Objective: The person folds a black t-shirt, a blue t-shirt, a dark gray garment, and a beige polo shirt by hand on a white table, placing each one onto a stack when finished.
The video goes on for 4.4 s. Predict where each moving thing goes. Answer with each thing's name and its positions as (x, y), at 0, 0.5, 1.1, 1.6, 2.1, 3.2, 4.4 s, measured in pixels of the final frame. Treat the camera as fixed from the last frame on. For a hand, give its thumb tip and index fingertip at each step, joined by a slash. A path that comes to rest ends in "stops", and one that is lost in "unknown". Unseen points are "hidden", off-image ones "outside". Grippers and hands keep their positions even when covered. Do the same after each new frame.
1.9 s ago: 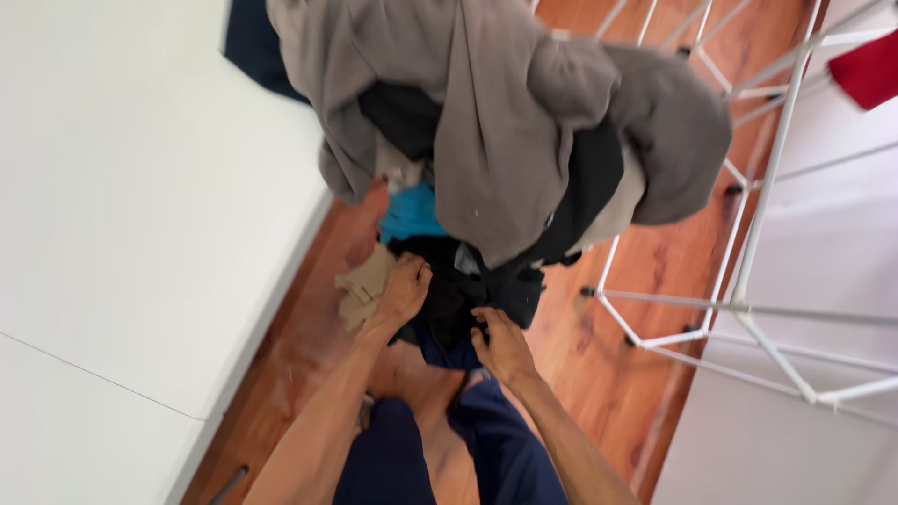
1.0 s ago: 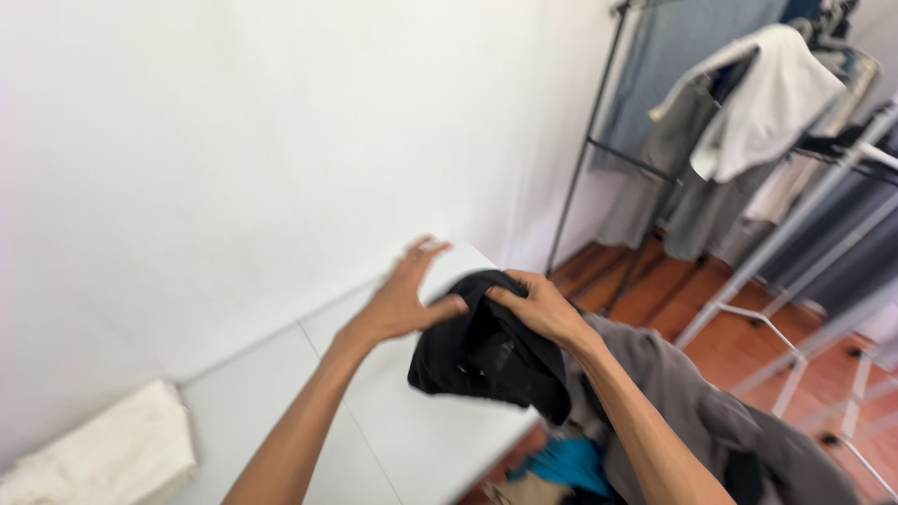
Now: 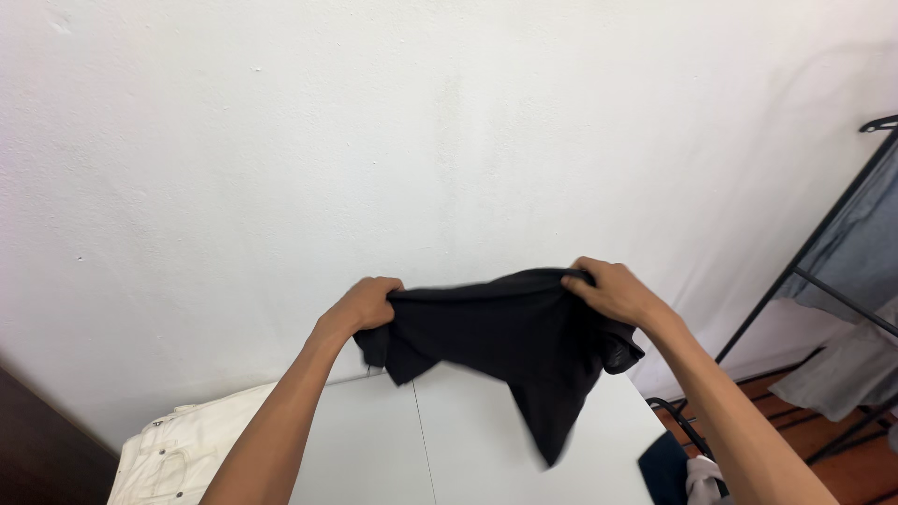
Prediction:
black t-shirt: (505, 334) (490, 354) (446, 323) (423, 329) (430, 318) (464, 284) (465, 493)
left hand: (387, 309)/(405, 294) (479, 320)/(459, 317) (392, 289)/(394, 272) (397, 268)/(397, 280) (348, 275)/(346, 263) (324, 232)/(337, 229) outside
right hand: (562, 281)/(570, 286) (490, 316)/(479, 297) (481, 292)/(496, 287) (474, 286)/(490, 279) (534, 264)/(540, 256) (648, 204)/(626, 210) outside

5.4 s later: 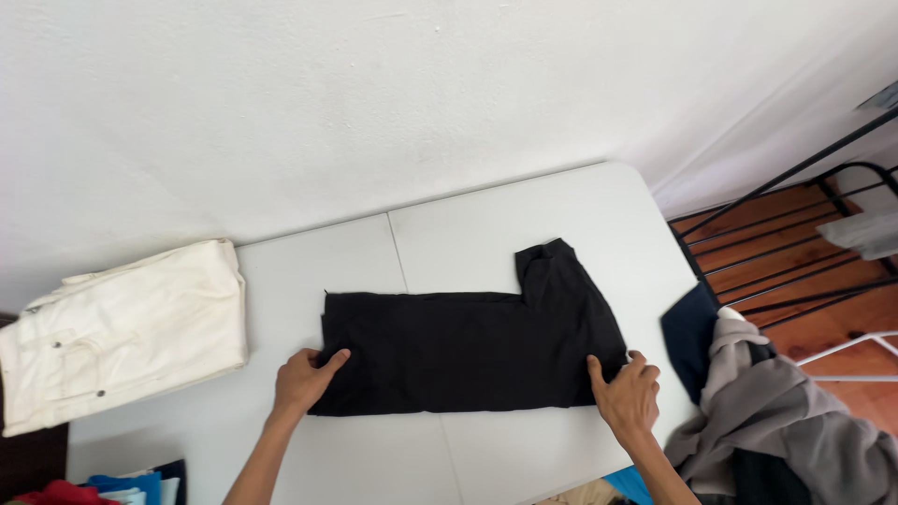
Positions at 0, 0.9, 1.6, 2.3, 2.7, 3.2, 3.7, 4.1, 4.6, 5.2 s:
black t-shirt: (474, 348) (471, 357) (499, 361) (518, 355) (516, 352) (515, 354) (514, 353) (492, 356) (479, 276) (488, 228)
left hand: (345, 353)/(320, 355) (350, 324)/(338, 300) (548, 286)/(537, 265) (570, 274)/(568, 270) (562, 284)/(563, 268) (572, 260)/(565, 260) (554, 249)/(553, 247) (402, 322)/(395, 300) (332, 272)/(328, 258) (229, 163)/(229, 180)
right hand: (586, 358)/(636, 354) (588, 336)/(602, 304) (577, 269)/(589, 258) (583, 288)/(591, 263) (574, 254)/(573, 240) (596, 262)/(580, 256) (576, 261)/(579, 250) (567, 272)/(570, 242) (618, 216)/(616, 210) (792, 130)/(756, 148)

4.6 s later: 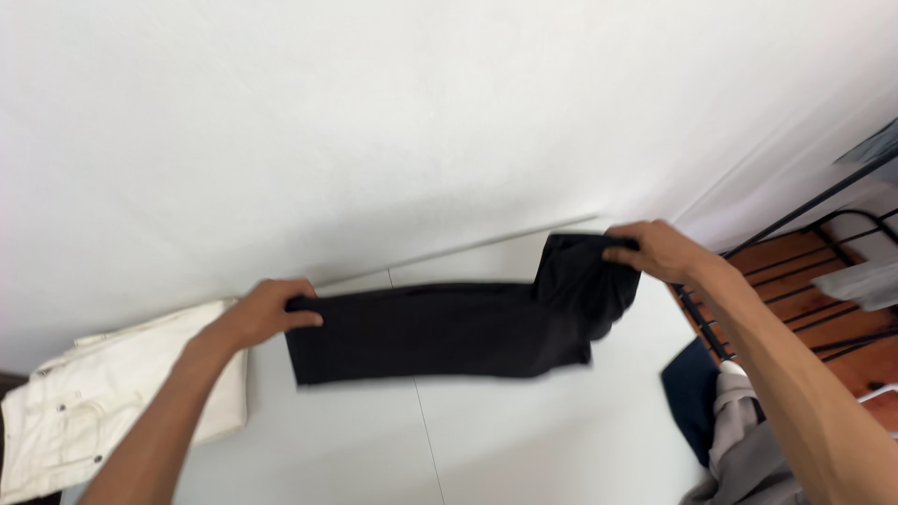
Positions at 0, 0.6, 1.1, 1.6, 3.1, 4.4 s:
black t-shirt: (463, 327) (459, 287) (458, 369) (455, 360) (472, 436) (469, 433)
left hand: (316, 324)/(313, 310) (207, 231)/(209, 244) (244, 279)/(245, 282) (295, 442)/(298, 428) (399, 441)/(385, 402) outside/(355, 484)
right hand: (602, 266)/(600, 258) (754, 189)/(723, 205) (672, 261)/(683, 257) (660, 439)/(639, 419) (509, 441)/(528, 397) (613, 495)/(647, 503)

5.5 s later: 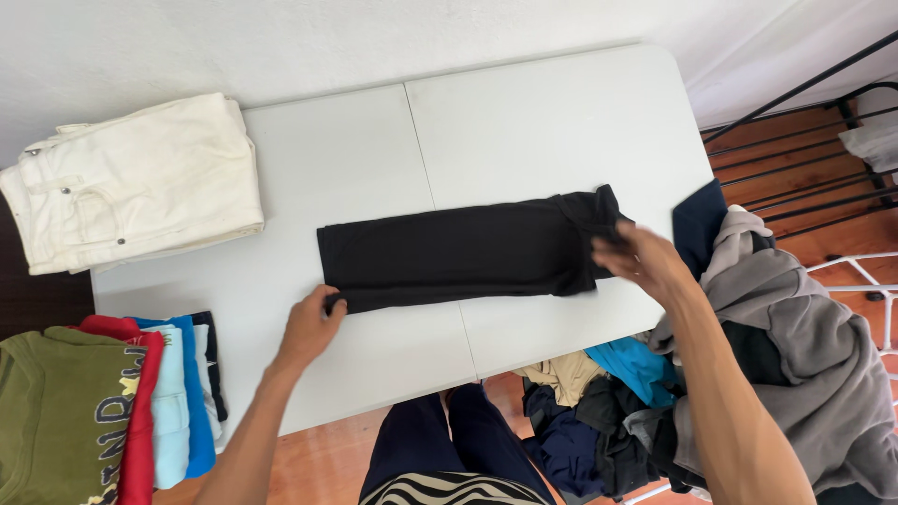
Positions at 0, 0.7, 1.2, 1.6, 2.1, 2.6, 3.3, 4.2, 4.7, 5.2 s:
black t-shirt: (470, 252) (482, 248) (484, 253) (491, 251) (487, 252) (480, 252) (479, 258) (530, 237) (563, 250) (587, 243)
left hand: (345, 305)/(341, 298) (353, 317)/(339, 319) (367, 327)/(359, 313) (351, 325)/(349, 319) (356, 333)/(355, 319) (363, 342)/(346, 322) (347, 306)/(334, 283) (410, 198)/(418, 194) (597, 203)/(591, 182) (584, 247)/(599, 221)
right hand: (625, 232)/(619, 231) (615, 259)/(629, 264) (498, 299)/(497, 268) (444, 314)/(440, 304) (463, 308)/(460, 303) (470, 313)/(468, 291) (400, 339)/(395, 326) (475, 264)/(468, 261) (633, 270)/(607, 263) (630, 264)/(647, 271)

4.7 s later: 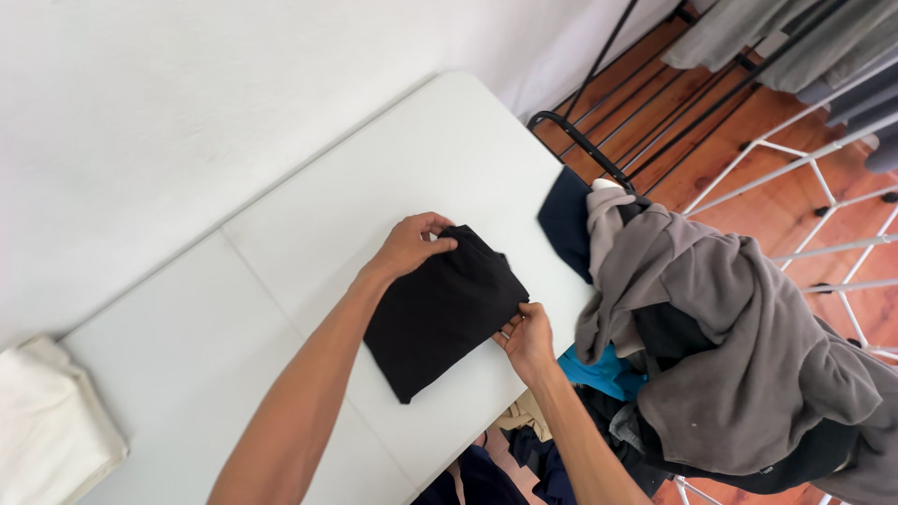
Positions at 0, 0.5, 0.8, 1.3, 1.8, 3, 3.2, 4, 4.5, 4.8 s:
black t-shirt: (446, 311) (466, 293) (446, 298) (444, 325) (450, 353) (460, 351) (464, 347) (468, 337) (401, 347) (140, 461)
left hand: (454, 252)/(446, 228) (459, 304)/(462, 270) (399, 325)/(410, 285) (357, 377)/(357, 376) (384, 407)/(400, 398) (419, 327)/(420, 351) (425, 317)/(419, 329) (455, 350)/(454, 314) (330, 351)/(382, 362) (132, 454)/(200, 406)
right hand: (523, 300)/(499, 301) (521, 292)/(545, 288) (430, 360)/(439, 310) (450, 408)/(436, 395) (492, 436)/(465, 414) (503, 333)/(512, 340) (508, 325)/(516, 335) (482, 341)/(507, 313) (411, 362)/(430, 326) outside

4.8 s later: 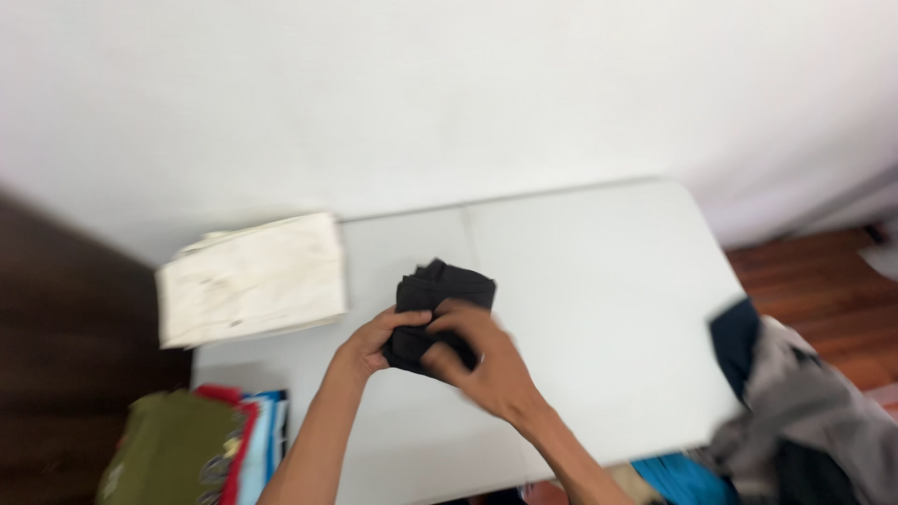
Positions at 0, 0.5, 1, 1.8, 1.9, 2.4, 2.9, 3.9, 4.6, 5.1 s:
black t-shirt: (438, 316) (170, 472) outside (173, 480) (173, 480) hidden hidden hidden hidden hidden
navy blue t-shirt: outside outside outside outside outside outside outside outside outside (799, 283)
left hand: (427, 311)/(441, 309) (128, 489)/(159, 452) outside (432, 392)/(442, 383) (500, 402)/(510, 397) (638, 481)/(643, 484) outside/(588, 480) outside outside (663, 311)/(603, 207)
right hand: (432, 373)/(439, 336) (192, 409)/(212, 391) outside/(116, 477) (472, 387)/(460, 380) (545, 410)/(532, 401) outside outside outside outside outside

